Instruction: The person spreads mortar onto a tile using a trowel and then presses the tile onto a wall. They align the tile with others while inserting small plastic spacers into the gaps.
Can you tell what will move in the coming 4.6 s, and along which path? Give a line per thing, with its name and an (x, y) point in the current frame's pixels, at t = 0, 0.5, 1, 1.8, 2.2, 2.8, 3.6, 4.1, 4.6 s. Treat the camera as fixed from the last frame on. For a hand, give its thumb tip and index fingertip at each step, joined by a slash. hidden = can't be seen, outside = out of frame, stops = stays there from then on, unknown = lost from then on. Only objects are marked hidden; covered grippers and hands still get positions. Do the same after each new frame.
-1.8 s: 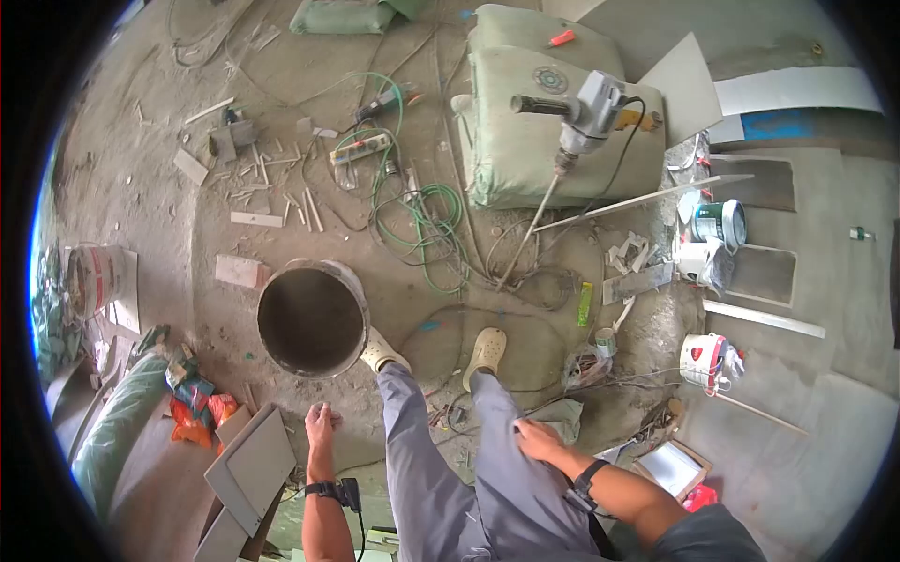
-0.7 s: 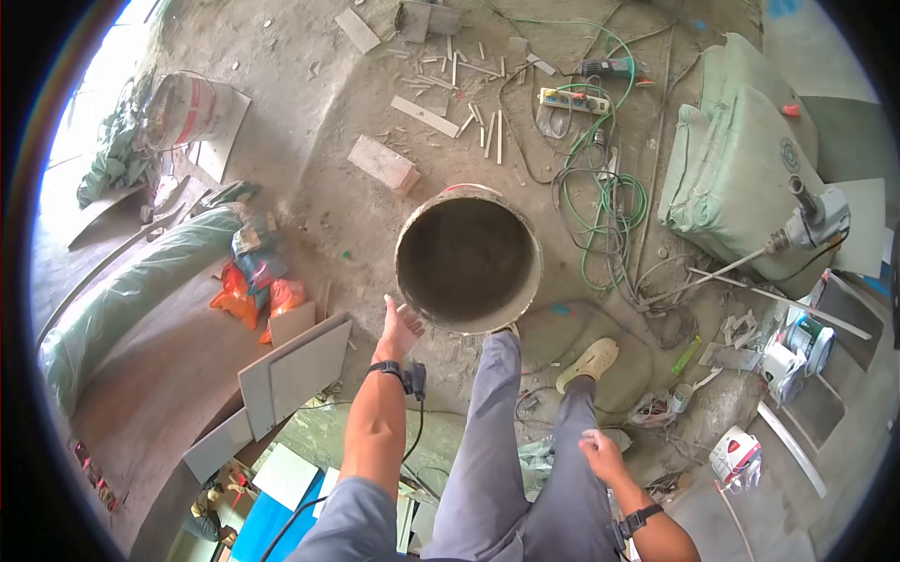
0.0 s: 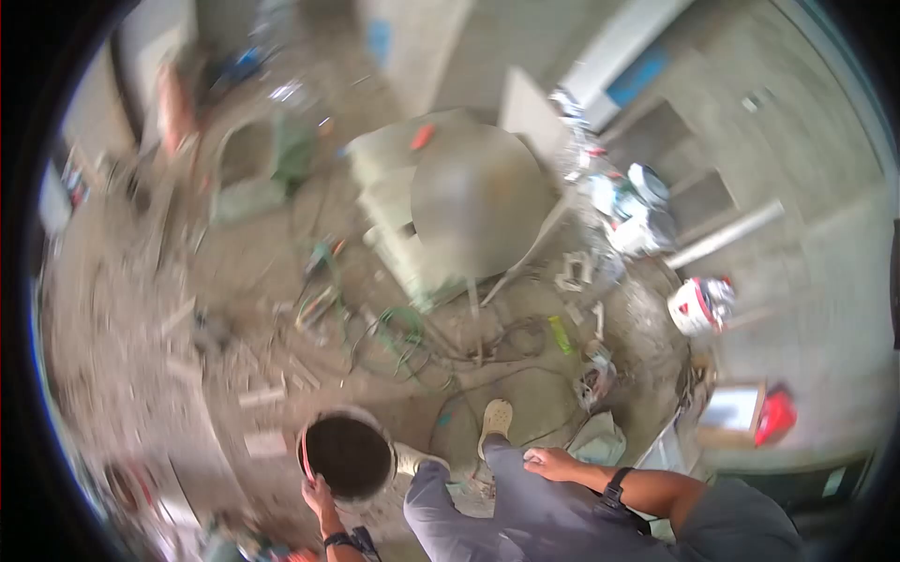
white and red mortar bucket: (346, 455) (369, 455) (451, 443) (661, 333) (664, 268) (631, 185) (614, 140) (599, 109) (587, 85)
left hand: (321, 475)/(318, 479) (358, 460)/(357, 467) (452, 452)/(451, 454) (679, 327)/(677, 326) (682, 261)/(679, 262) (655, 176)/(654, 175) (625, 124)/(626, 122) (617, 98)/(615, 98) (604, 73)/(603, 74)
right hand: (527, 463)/(529, 454) (635, 521)/(638, 521) outside (698, 448)/(695, 450) (705, 415)/(706, 415) (737, 326)/(737, 328) (703, 202)/(703, 206) (664, 91)/(662, 94) (682, 153)/(683, 156)

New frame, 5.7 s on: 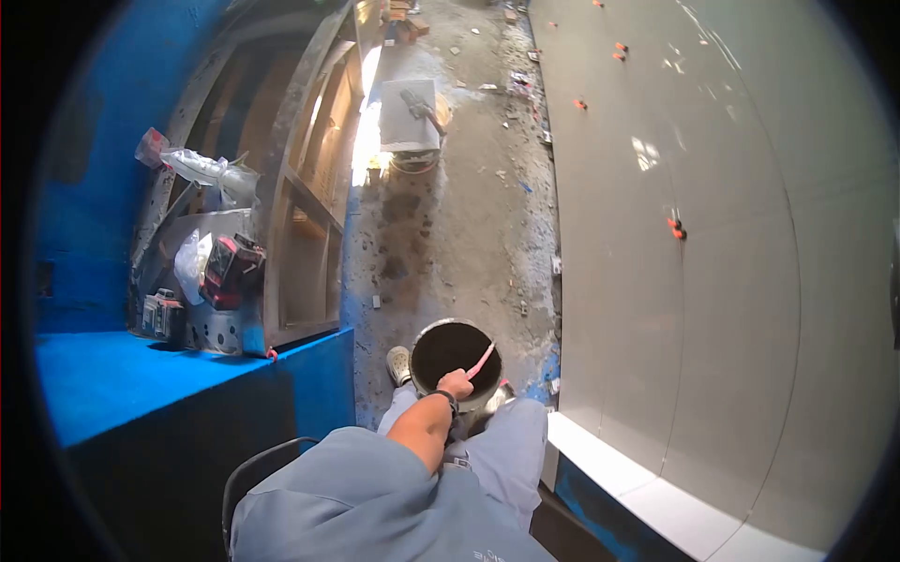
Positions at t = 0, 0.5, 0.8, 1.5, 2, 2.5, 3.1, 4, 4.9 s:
white and red mortar bucket: (456, 362) (405, 264) (397, 258) stops
metal trowel: (420, 110) (420, 110) (420, 110) (420, 110) (391, 168) (357, 248) (402, 254) (412, 225) (417, 103)
left hand: (466, 386)/(463, 381) (427, 269)/(422, 266) (438, 271)/(421, 260) (500, 185)/(489, 220) (513, 184)/(497, 208) (499, 216)/(496, 223) (496, 232)/(495, 235) (507, 197)/(507, 199) (504, 190)/(504, 192)
right hand: (595, 531)/(599, 529) (626, 346)/(627, 345) (630, 173)/(630, 175) (421, 117)/(428, 122) (420, 146)/(416, 147) (367, 242)/(364, 243) (409, 255)/(407, 253) (427, 190)/(421, 190) (432, 78)/(429, 77)

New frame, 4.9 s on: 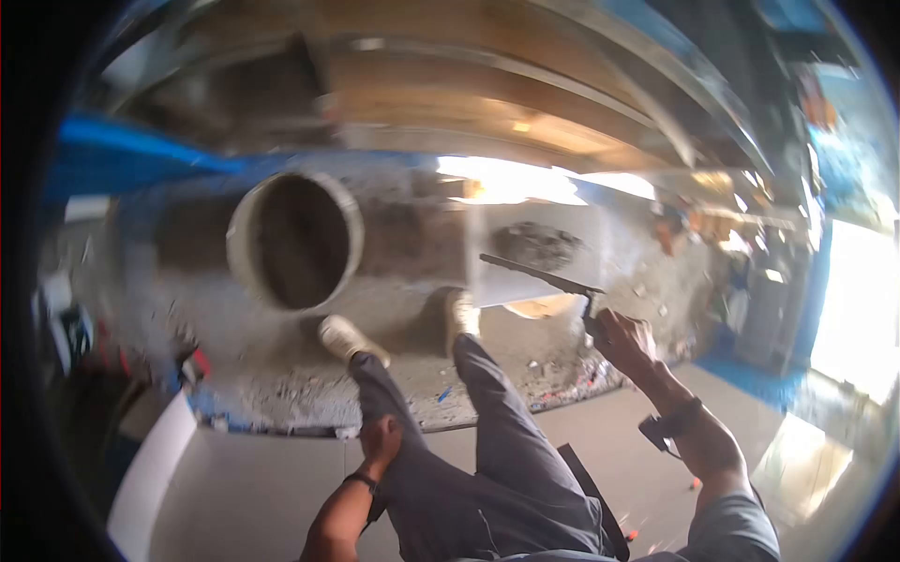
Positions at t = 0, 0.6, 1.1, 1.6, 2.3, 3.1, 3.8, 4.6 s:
metal trowel: (554, 282) (320, 225) (301, 262) (334, 280) (507, 284) (276, 256) (571, 269) (369, 327)
left hand: (395, 422)/(394, 420) (315, 419)/(319, 417) (316, 420)/(316, 416) (373, 427)/(373, 424) (396, 438)/(391, 429) (351, 436)/(349, 427) (358, 425)/(357, 420) (299, 461)/(302, 460)
right hand: (599, 330)/(602, 325) (326, 236)/(324, 231) (305, 269)/(306, 259) (390, 307)/(390, 288) (558, 334)/(558, 323) (294, 264)/(295, 254) (607, 307)/(607, 301) (415, 375)/(408, 357)

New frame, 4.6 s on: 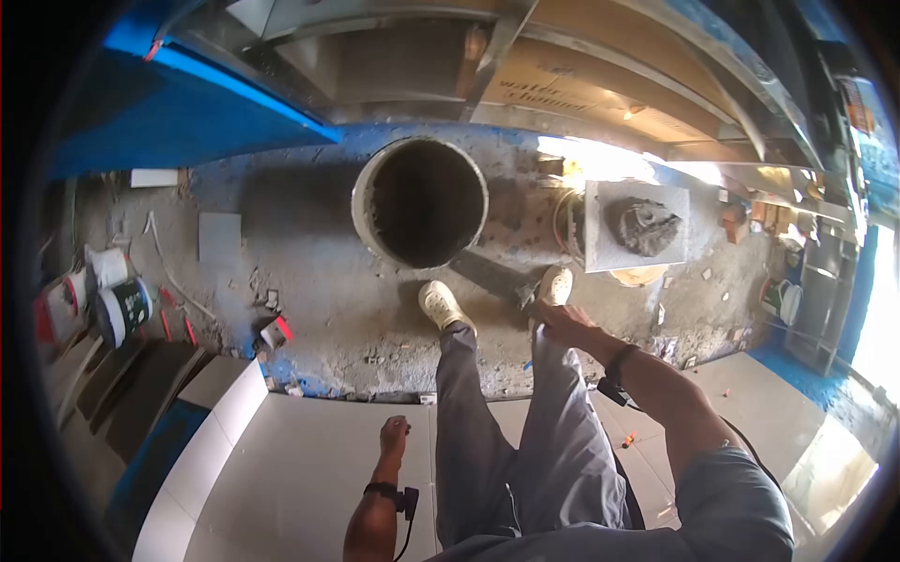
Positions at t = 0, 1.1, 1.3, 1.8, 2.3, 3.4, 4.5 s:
metal trowel: (503, 282) (698, 269) (678, 268) (691, 278) (659, 246) (657, 258) (677, 238)
left hand: (404, 420)/(405, 419) (575, 345)/(567, 339) (593, 344)/(586, 338) (494, 344)/(491, 339) (528, 351)/(523, 346) (514, 354)/(509, 347) (516, 348)/(512, 342)
right hand: (548, 326)/(541, 310) (706, 284)/(697, 294) (684, 290)/(676, 299) (685, 301)/(685, 306) (670, 268)/(664, 280) (667, 282)/(654, 292) (682, 266)/(687, 269)

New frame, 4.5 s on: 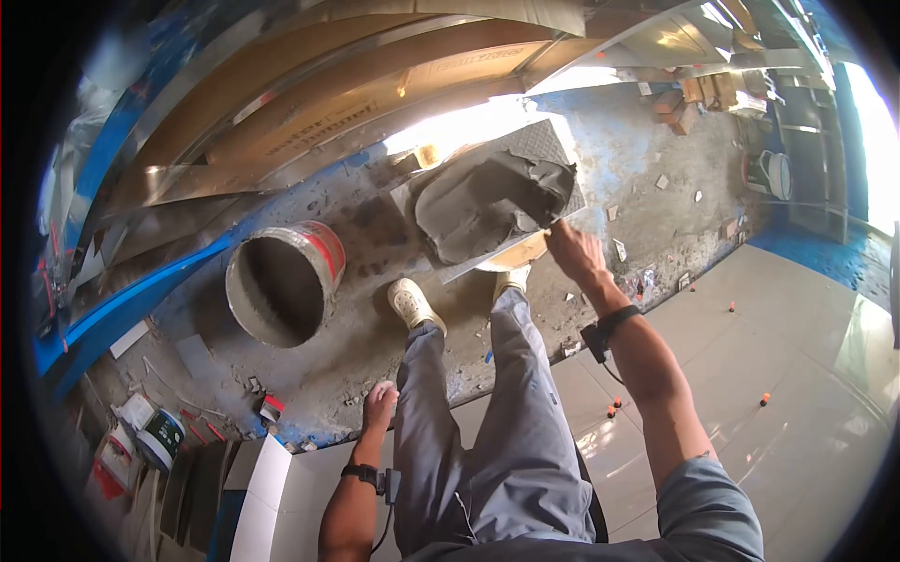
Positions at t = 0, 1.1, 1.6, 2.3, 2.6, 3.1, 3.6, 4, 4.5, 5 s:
metal trowel: (529, 201) (595, 177) (572, 155) (533, 117) (486, 127) (431, 173) (400, 224) (419, 239) (428, 257) (412, 289)
left hand: (394, 390)/(393, 383) (518, 325)/(512, 320) (534, 322)/(529, 320) (511, 338)/(506, 334) (493, 359)/(488, 355) (494, 383)/(491, 382) (471, 399)/(470, 392) (461, 422)/(466, 417) stops
right hand: (547, 237)/(562, 233) (628, 206)/(629, 205) (608, 170)/(607, 174) (571, 109)/(580, 112) (528, 115)/(533, 117) (461, 153)/(467, 144) (432, 225)/(440, 216) (452, 238)/(454, 241) (470, 261)/(456, 257) (454, 307)/(450, 292)

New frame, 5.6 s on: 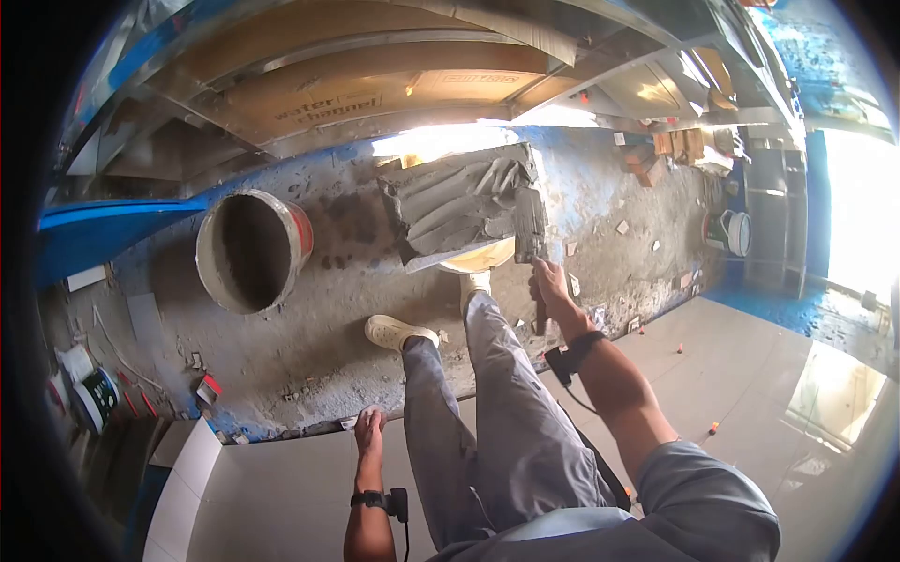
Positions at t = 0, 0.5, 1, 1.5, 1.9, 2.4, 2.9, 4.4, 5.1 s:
metal trowel: (532, 236) (449, 271) (570, 233) (538, 195) (429, 216) (374, 246) (249, 255) (441, 251) (246, 249)
left hand: (376, 410)/(377, 406) (394, 407)/(396, 404) (402, 403)/(402, 400) (441, 364)/(437, 359) (414, 377)/(412, 371) (332, 401)/(336, 397) (342, 422)/(348, 417) (377, 409)/(358, 397) (300, 429)/(292, 410)
right hand: (531, 259)/(531, 269) (466, 298)/(473, 306) (587, 260)/(596, 253) (556, 216)/(559, 229) (450, 239)/(450, 254) (388, 277)/(403, 274) (274, 257)/(261, 248) (514, 279)/(508, 268) (257, 267)/(263, 260)

